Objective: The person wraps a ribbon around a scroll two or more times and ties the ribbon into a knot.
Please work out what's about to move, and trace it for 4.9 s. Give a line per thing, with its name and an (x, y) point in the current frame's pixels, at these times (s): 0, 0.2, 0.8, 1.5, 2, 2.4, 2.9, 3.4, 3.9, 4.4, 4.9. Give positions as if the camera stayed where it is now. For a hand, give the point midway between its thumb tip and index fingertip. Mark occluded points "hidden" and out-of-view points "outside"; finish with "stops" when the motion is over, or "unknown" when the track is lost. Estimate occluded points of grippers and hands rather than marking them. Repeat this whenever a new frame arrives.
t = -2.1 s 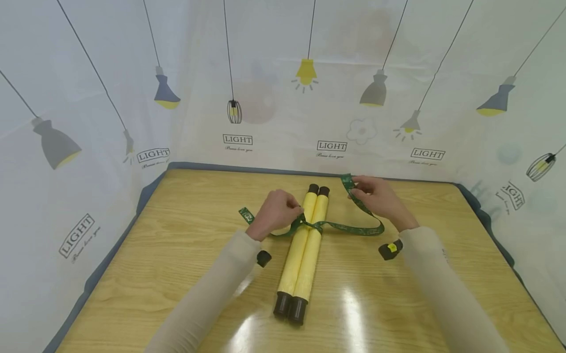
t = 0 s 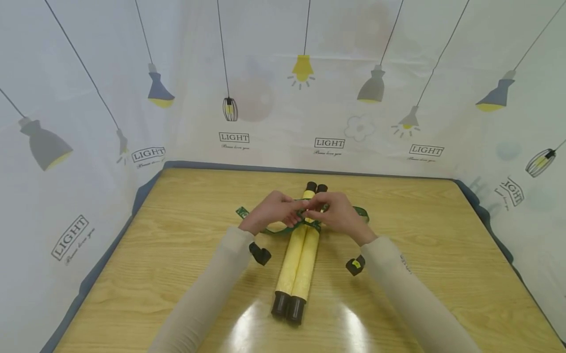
left hand: (306, 208) (304, 205) (293, 194) (299, 203) (287, 205) (280, 213) (288, 235) (313, 254) (302, 225) (304, 212) (305, 210)

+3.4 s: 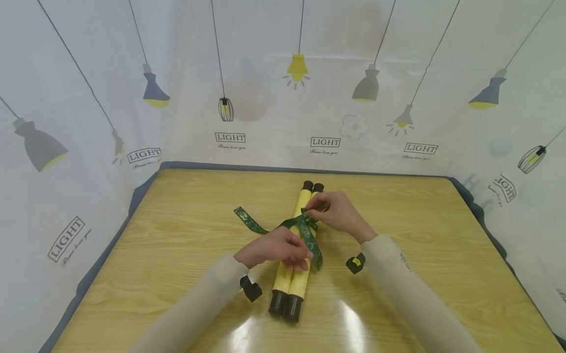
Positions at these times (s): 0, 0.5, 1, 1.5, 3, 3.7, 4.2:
left hand: (309, 252) (298, 224) (300, 211) (301, 209) (297, 206) (293, 203) (291, 202)
right hand: (306, 211) (305, 211) (302, 211) (301, 208) (327, 250) (361, 263) (378, 277)

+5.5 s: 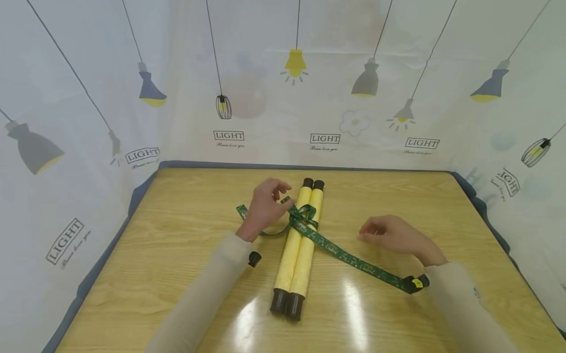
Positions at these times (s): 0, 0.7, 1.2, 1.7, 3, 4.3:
left hand: (294, 195) (306, 223) (303, 224) (306, 213) (300, 210) (294, 203)
right hand: (356, 233) (315, 203) (312, 208) (309, 206) (311, 208) (320, 212)

